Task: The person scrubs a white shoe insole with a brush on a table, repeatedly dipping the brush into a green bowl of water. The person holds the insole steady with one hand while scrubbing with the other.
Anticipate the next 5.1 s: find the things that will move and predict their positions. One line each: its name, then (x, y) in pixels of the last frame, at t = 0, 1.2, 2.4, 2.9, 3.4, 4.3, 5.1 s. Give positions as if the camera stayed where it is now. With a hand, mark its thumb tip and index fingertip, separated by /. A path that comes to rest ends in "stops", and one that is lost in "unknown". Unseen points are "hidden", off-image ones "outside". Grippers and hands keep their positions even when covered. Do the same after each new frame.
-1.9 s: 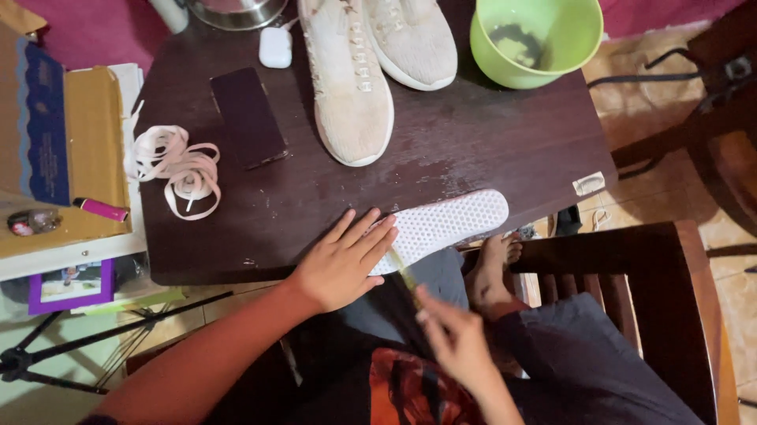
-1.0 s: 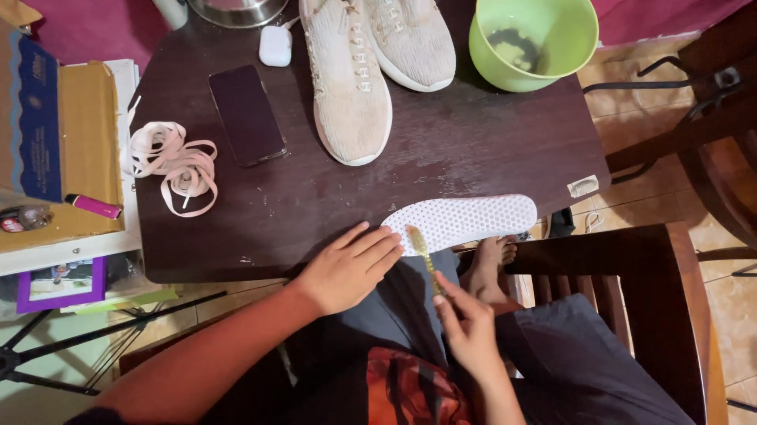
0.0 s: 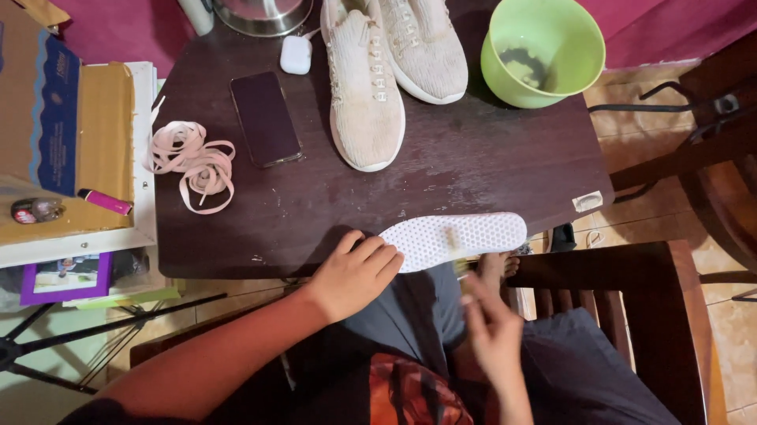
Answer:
white shoe insole: (447, 238) (446, 234) (445, 232) (435, 234) (431, 236) (417, 234) (440, 239)
yellow toothbrush: (461, 267) (456, 262) (435, 258) (434, 260) (445, 253) (443, 246) (420, 272)
left hand: (385, 257)/(396, 256) (386, 253)/(395, 256) (382, 253)/(386, 263) (379, 262)/(384, 270) (376, 271)/(370, 265) (362, 267)/(355, 257) (380, 260)/(383, 265)
right hand: (464, 302)/(466, 277) (459, 292)/(462, 269) (445, 289)/(443, 260) (447, 289)/(442, 263) (453, 285)/(451, 259) (452, 278)/(449, 253) (438, 304)/(434, 275)

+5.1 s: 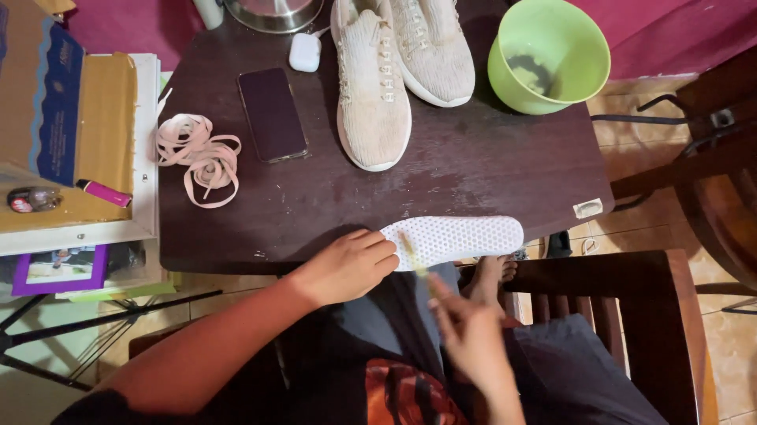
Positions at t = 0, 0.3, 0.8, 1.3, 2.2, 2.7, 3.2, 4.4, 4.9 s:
white shoe insole: (444, 240) (441, 238) (436, 240) (435, 237) (431, 237) stops
yellow toothbrush: (422, 272) (459, 259) (429, 259) (425, 267) (480, 253) (458, 247) (458, 246) (435, 262) (448, 257)
right hand: (440, 305)/(436, 275) (462, 296)/(463, 263) (438, 294)/(437, 265) (451, 306)/(444, 272) (477, 292)/(474, 266) (461, 278)/(463, 253) (463, 277)/(464, 252) (449, 296)/(450, 263) (457, 290)/(457, 263)

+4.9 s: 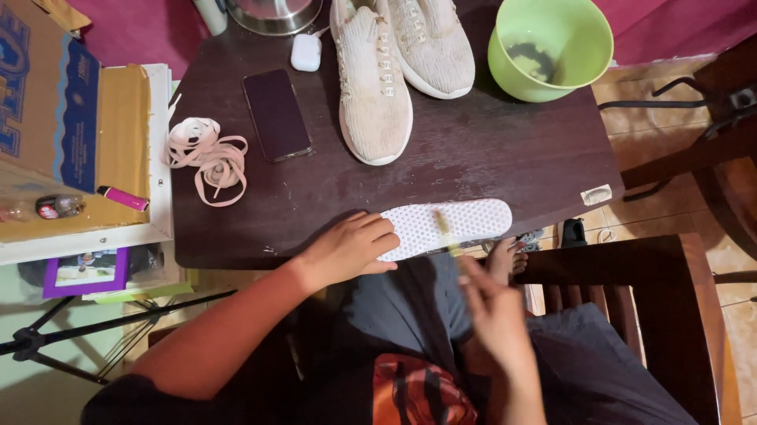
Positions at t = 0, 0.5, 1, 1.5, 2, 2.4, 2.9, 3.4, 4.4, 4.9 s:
white shoe insole: (433, 226) (435, 227) (435, 229) (435, 226) (431, 224) (442, 222) (437, 224) (431, 225) (404, 229) (406, 230)
yellow toothbrush: (454, 249) (494, 234) (490, 233) (484, 234) (460, 250) (434, 259) (477, 244) (427, 262) (472, 261) (497, 272)
left hand: (392, 263)/(383, 248) (399, 271)/(397, 253) (398, 268)/(398, 256) (397, 262)/(388, 259) (396, 261)/(386, 261) (396, 260)/(409, 241) (395, 253)/(406, 242) (394, 255)/(409, 241) (395, 244)/(416, 238) (396, 251)/(413, 241)
right hand: (464, 281)/(463, 254) (492, 263)/(492, 242) (492, 258)/(494, 228) (486, 266)/(487, 240) (467, 289)/(462, 258) (458, 284)/(453, 251) (478, 275)/(484, 258) (453, 292)/(448, 273) (486, 279)/(478, 264) (509, 294)/(500, 274)

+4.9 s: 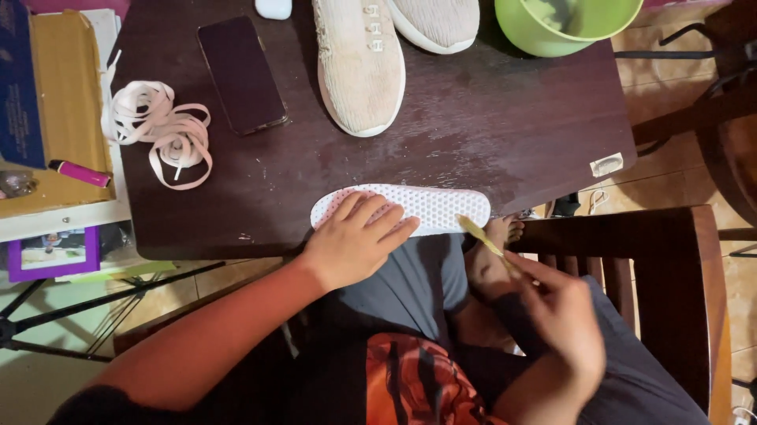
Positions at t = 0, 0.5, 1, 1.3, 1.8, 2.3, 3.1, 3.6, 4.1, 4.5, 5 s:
white shoe insole: (401, 210) (402, 209) (408, 208) (409, 208) (410, 212) (417, 214) stops
yellow toothbrush: (499, 253) (506, 247) (501, 255) (440, 230) (456, 234) (481, 247) (489, 236) (486, 241) (506, 244) (483, 231) (445, 233)
left hand: (390, 233)/(410, 222) (390, 234)/(397, 224) (395, 239)/(405, 222) (395, 233)/(406, 225) (396, 237)/(395, 233) (400, 237)/(406, 231) stops
right hand: (511, 276)/(503, 254) (517, 267)/(509, 248) (516, 275)/(509, 255) (468, 260)/(458, 234) (479, 260)/(471, 244) (498, 270)/(489, 254) (504, 264)/(497, 244) (512, 280)/(500, 250) (511, 262)/(506, 232) (499, 262)/(487, 236) (475, 268)/(462, 251)

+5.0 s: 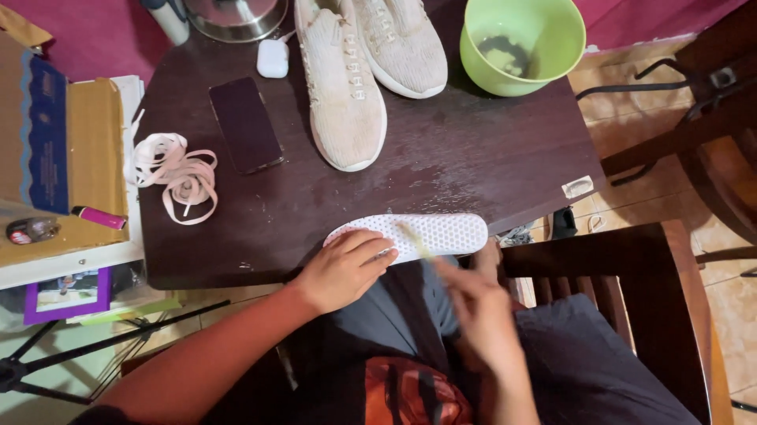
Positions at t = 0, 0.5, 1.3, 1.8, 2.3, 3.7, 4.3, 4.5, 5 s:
yellow toothbrush: (428, 255) (467, 245) (506, 237) (428, 263) (507, 239) (488, 244) (450, 257) (498, 246) (496, 250)
right hand: (459, 287)/(444, 271) (489, 283)/(471, 249) (509, 276)/(500, 246) (459, 286)/(444, 265) (514, 272)/(506, 253) (496, 269)/(488, 247) (478, 279)/(468, 261) (506, 270)/(501, 256) (503, 272)/(506, 251)

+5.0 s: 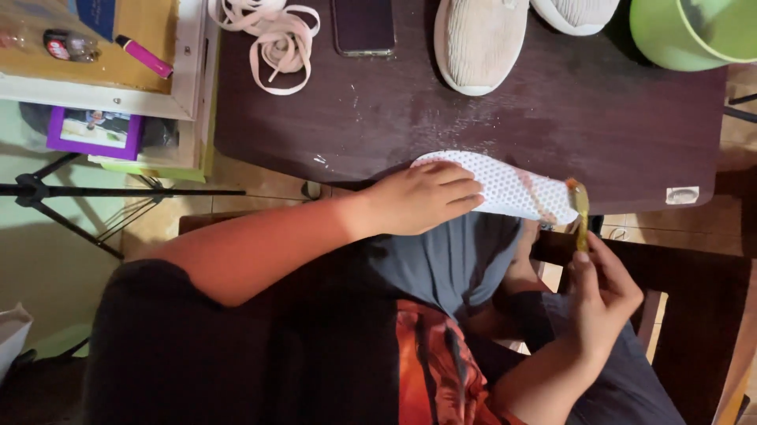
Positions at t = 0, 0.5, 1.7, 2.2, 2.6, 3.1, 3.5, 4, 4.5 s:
white shoe insole: (496, 188) (494, 186) (482, 175) (485, 177) stops
yellow toothbrush: (582, 230) (539, 235) (579, 214) (534, 212) (578, 214) (519, 210) (506, 220) (532, 209) (506, 208)
left hand: (454, 202)/(479, 198) (451, 203)/(476, 198) (453, 208)/(480, 176) (454, 207)/(473, 186) stops
right hand: (582, 254)/(592, 234) (561, 266)/(561, 243) (573, 255)/(571, 228) (551, 250)/(550, 226) (576, 249)/(576, 226) (540, 252)/(538, 226) (527, 250)/(520, 233) (542, 239)/(541, 219) (528, 238)/(525, 215)

